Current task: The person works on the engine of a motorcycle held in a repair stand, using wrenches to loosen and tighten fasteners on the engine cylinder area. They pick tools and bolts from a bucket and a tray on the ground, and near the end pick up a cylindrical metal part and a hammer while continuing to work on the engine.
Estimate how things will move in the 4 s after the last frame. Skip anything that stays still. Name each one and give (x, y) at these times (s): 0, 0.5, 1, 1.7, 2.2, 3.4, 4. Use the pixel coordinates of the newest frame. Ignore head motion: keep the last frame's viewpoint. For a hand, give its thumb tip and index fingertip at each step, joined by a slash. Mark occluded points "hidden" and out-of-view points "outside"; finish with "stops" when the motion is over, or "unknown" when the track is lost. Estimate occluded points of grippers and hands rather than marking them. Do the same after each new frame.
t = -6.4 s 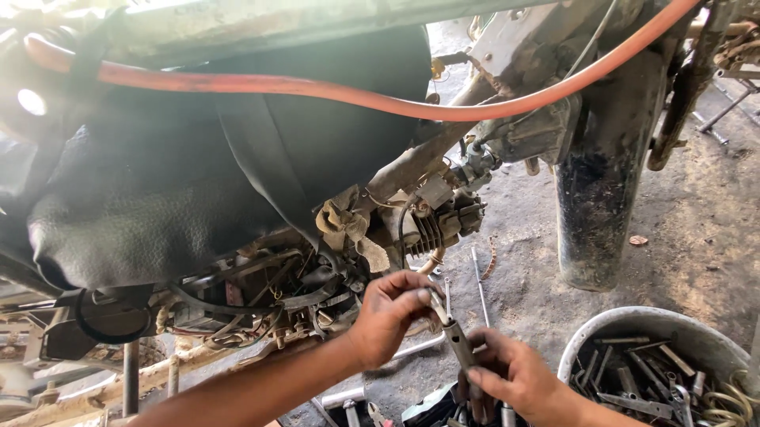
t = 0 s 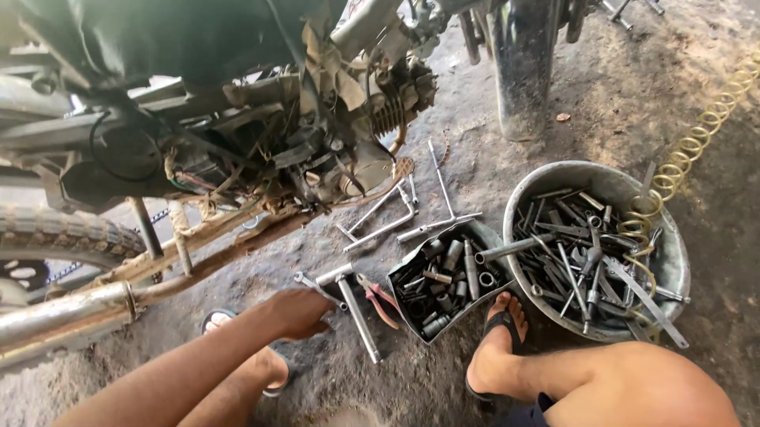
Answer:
grey pneumatic impact wrench: hidden (531, 263) (415, 259) (411, 263) (416, 265) (402, 270) (435, 264)
yellow coiled air hose: (674, 170) (628, 162) (563, 203) (543, 202) (557, 217) (610, 141) (588, 141)
left hand: (328, 333)/(333, 314) (363, 296)/(362, 280) (440, 278)/(435, 248) (440, 287)/(442, 267) (444, 288)/(444, 271) (434, 291)/(437, 269) (387, 213)/(390, 201)

